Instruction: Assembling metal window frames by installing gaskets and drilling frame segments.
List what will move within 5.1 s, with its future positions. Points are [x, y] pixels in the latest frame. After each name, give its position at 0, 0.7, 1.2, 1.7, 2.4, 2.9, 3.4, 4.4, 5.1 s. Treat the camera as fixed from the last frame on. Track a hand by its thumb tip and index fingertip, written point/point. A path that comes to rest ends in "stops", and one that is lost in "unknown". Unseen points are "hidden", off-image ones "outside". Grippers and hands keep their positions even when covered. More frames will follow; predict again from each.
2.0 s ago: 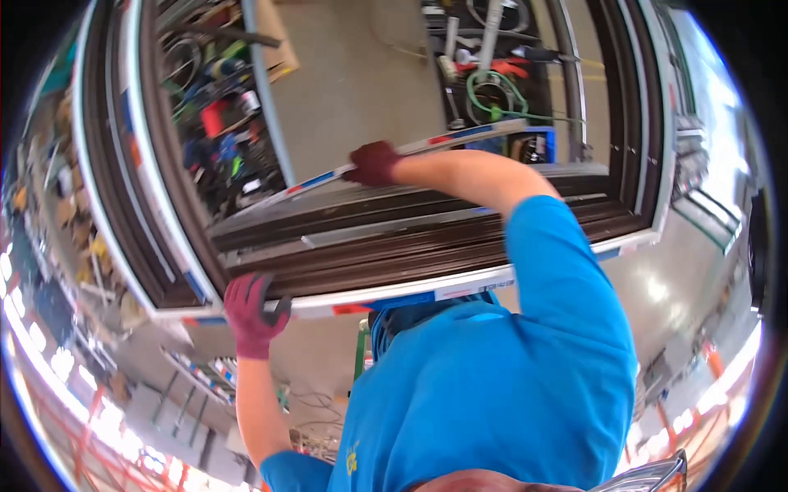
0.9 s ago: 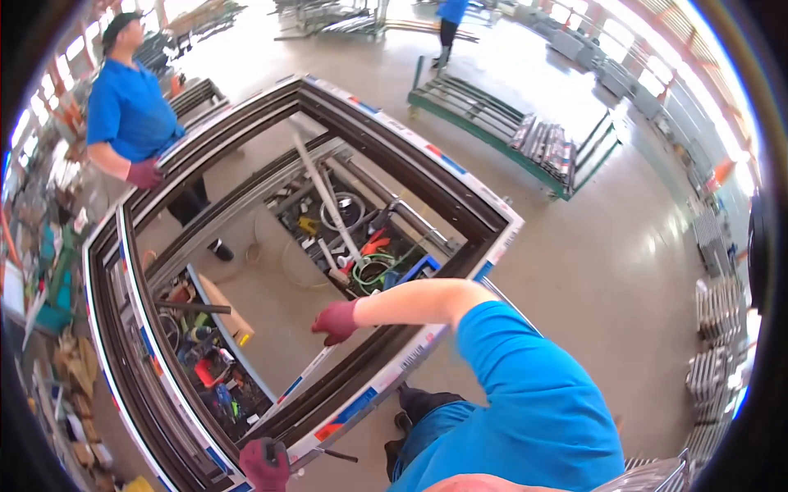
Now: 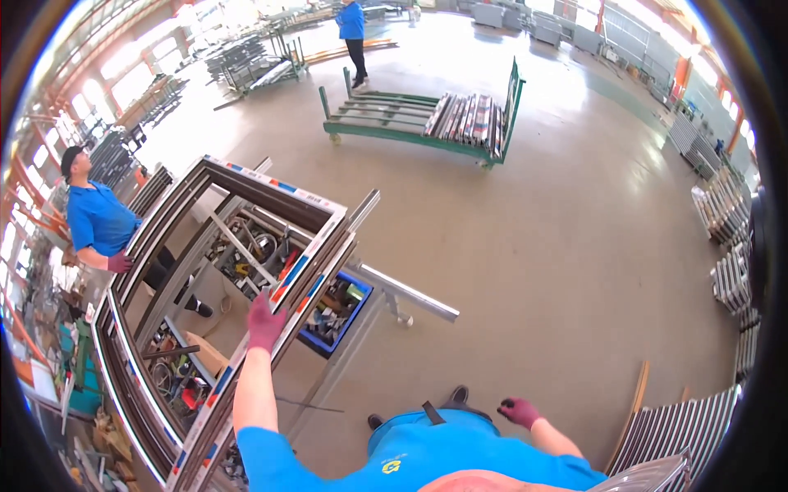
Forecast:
short white template profile: [239, 244] [239, 244] [239, 244] [239, 244] hidden hidden hidden [233, 244] [236, 197]
left hand: [282, 311]/[261, 293] [293, 300]/[271, 288] [306, 295]/[268, 296] [306, 233]/[290, 248] [320, 245]/[307, 265] [271, 217]/[259, 231] [263, 214]/[253, 228] [273, 197]/[265, 210] [264, 198]/[243, 209]
right hand: [499, 410]/[504, 405] [550, 360]/[552, 361] [565, 259]/[567, 262] [516, 199]/[517, 204] [403, 152]/[404, 156] [350, 158]/[350, 161] [278, 153]/[276, 159] [224, 228]/[223, 232] [223, 171]/[213, 177]

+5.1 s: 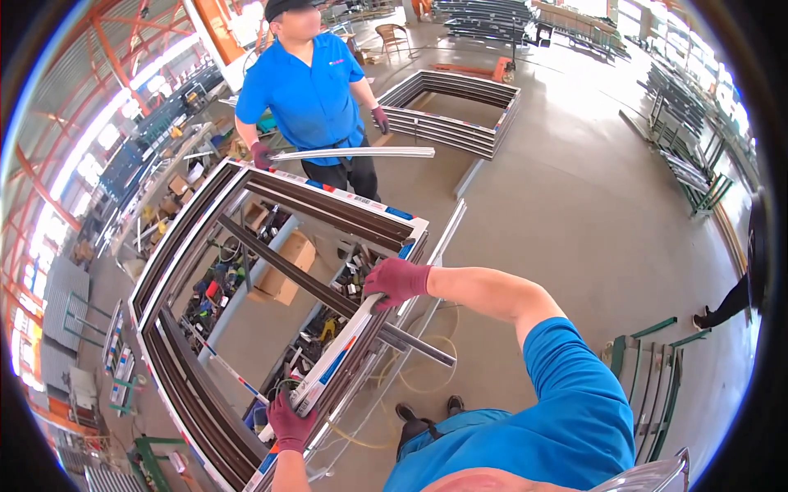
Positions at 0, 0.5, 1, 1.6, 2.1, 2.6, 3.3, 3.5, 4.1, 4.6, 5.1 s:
short white template profile: [339, 349] [340, 345] [333, 350] [336, 343] [344, 356] [342, 360] [309, 377] [331, 377] [315, 377] stops
wooden-handled hammer: hidden hidden hidden hidden hidden hidden [301, 359] [301, 359] [349, 351] [343, 355] [260, 376]
small aluminum block: hidden hidden hidden hidden hidden hidden [300, 370] [300, 370] [324, 367] [339, 365] [263, 384]
left hand: [316, 409]/[286, 387] [357, 360]/[342, 334] [361, 358]/[347, 333] [357, 368]/[341, 347] [315, 419]/[298, 411] [320, 416]/[297, 403] [327, 418]/[303, 402] [300, 429]/[283, 421] [276, 441]/[281, 441] [281, 442]/[280, 439] [275, 390]/[261, 389]
right hand: [379, 309]/[369, 290] [348, 339]/[347, 316] [347, 336]/[353, 316] [356, 314]/[360, 296] [368, 309]/[373, 294] [376, 303]/[376, 289] [390, 286]/[386, 278] [375, 297]/[374, 285] [365, 366]/[353, 348] [358, 362]/[357, 349] [285, 387]/[274, 371]

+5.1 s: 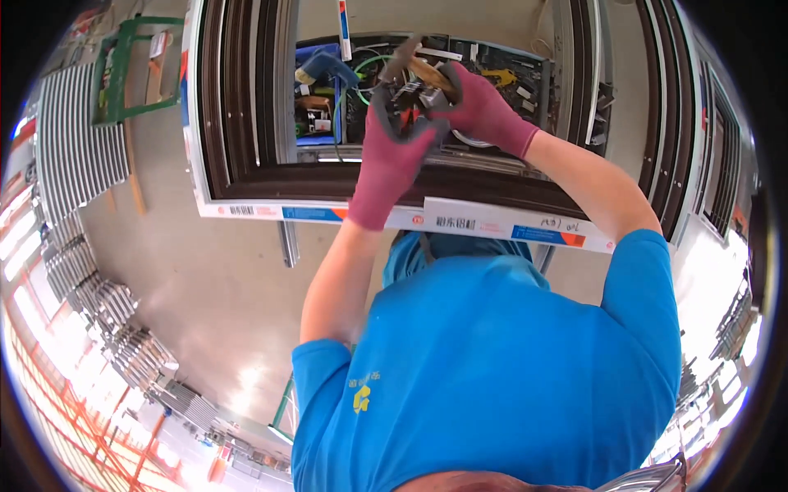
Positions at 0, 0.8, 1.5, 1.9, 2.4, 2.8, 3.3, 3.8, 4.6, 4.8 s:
wooden-handled hammer: [430, 74] [487, 114] [495, 112] [477, 127] [485, 69] [472, 139] [462, 124] [486, 64] [458, 110] [436, 121]
small aluminum block: [433, 101] [410, 187] [416, 186] [417, 191] [418, 193] [420, 204] [421, 200] [422, 203] [416, 200] [406, 155]
left hand: [440, 130]/[409, 90] [415, 185]/[404, 158] [423, 212]/[416, 161] [417, 221]/[410, 166] [423, 223]/[411, 167] [422, 227]/[413, 170] [426, 226]/[414, 166] [424, 227]/[412, 169] [415, 213]/[410, 161] [428, 166]/[412, 134]
right hand: [435, 114]/[442, 75] [490, 142]/[488, 100] [513, 137]/[497, 109] [495, 138]/[477, 127] [498, 116]/[485, 104] [502, 136]/[487, 121] [481, 137]/[470, 121] [496, 115]/[487, 107] [465, 134]/[464, 124] [436, 153]/[442, 129]

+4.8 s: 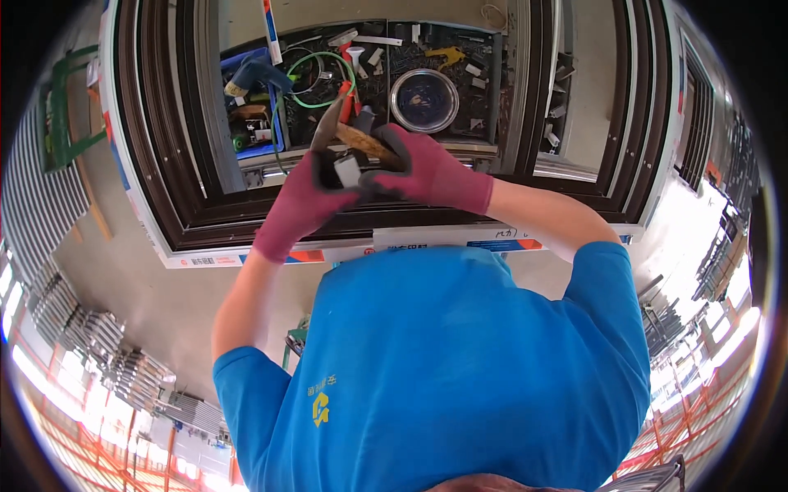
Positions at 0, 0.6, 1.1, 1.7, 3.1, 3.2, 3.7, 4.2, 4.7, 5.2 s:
wooden-handled hammer: [371, 146] [459, 119] [442, 111] hidden hidden hidden hidden hidden hidden hidden
small aluminum block: [348, 171] [394, 133] [419, 114] hidden hidden hidden hidden hidden hidden hidden
blue drill with yellow tape: [250, 75] [250, 75] [254, 75] [271, 68] [383, 121] [379, 121] [311, 103] [295, 111] [301, 103] [326, 99]
left hand: [369, 192]/[351, 152] [323, 84]/[298, 85] [296, 75]/[274, 92] [316, 84]/[304, 87] [201, 240]/[204, 243] stops
right hand: [375, 178]/[381, 145] [426, 115]/[439, 114] [432, 114]/[447, 102] [346, 84]/[352, 68] [443, 90]/[393, 74] [441, 91]/[390, 74] [409, 100]/[362, 104] [405, 114]/[358, 119] [410, 114]/[357, 117] [419, 98]/[351, 85]

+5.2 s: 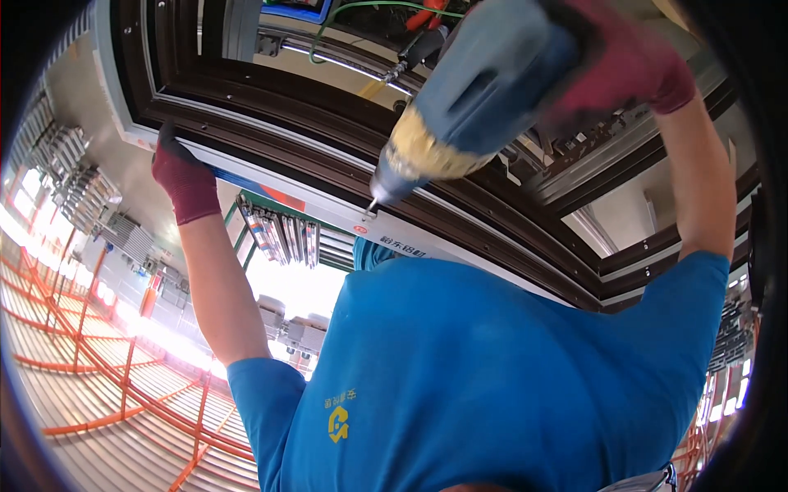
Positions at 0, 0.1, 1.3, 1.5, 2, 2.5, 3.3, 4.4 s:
short white template profile: [463, 257] [463, 257] [463, 257] [463, 257] [463, 257] [463, 257] [463, 257] [264, 75]
blue drill with yellow tape: [474, 98] [486, 84] [459, 77] [451, 86] [450, 86] [495, 56] outside hidden
left hand: [172, 109]/[181, 103] [172, 108]/[182, 102] [169, 114]/[182, 107] [172, 112]/[184, 103] [170, 115]/[181, 107] [176, 123]/[182, 116] [191, 105]/[193, 93] [190, 75]/[198, 73]
right hand: [557, 127]/[481, 28] [575, 105]/[508, 28] [530, 108]/[473, 58] [540, 131]/[482, 79] [520, 112]/[470, 67] [549, 56]/[508, 5] outside [342, 158]/[333, 94]

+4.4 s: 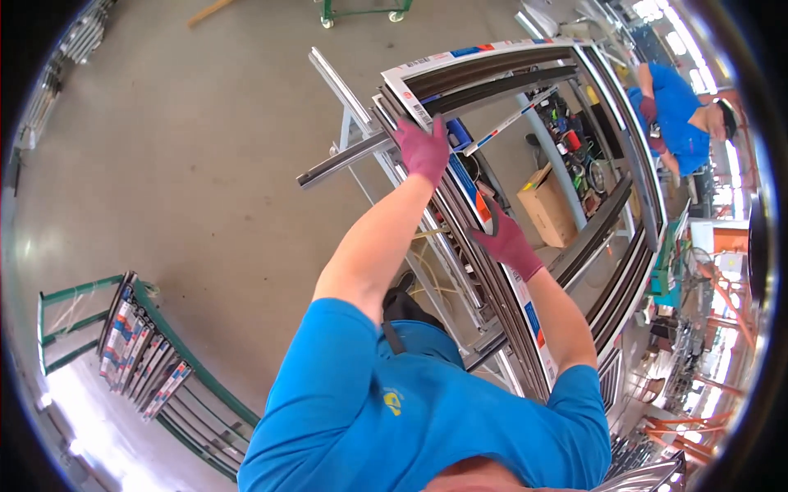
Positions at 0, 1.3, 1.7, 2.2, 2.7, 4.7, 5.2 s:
long brown frame profile with white film: hidden [160, 406] [160, 406] [156, 405] [160, 407] [186, 478] [229, 469]
left hand: [438, 126]/[405, 125] [323, 408]/[330, 405] [276, 441]/[280, 435] [370, 402]/[377, 400] [297, 397]/[305, 387] [248, 455]/[241, 436] [245, 465]/[248, 455]
right hand: [475, 229]/[485, 199] [271, 359]/[256, 346] [214, 385]/[208, 373] [197, 375]/[184, 364] [201, 375]/[189, 365] [145, 455]/[152, 451] [201, 464]/[224, 460]

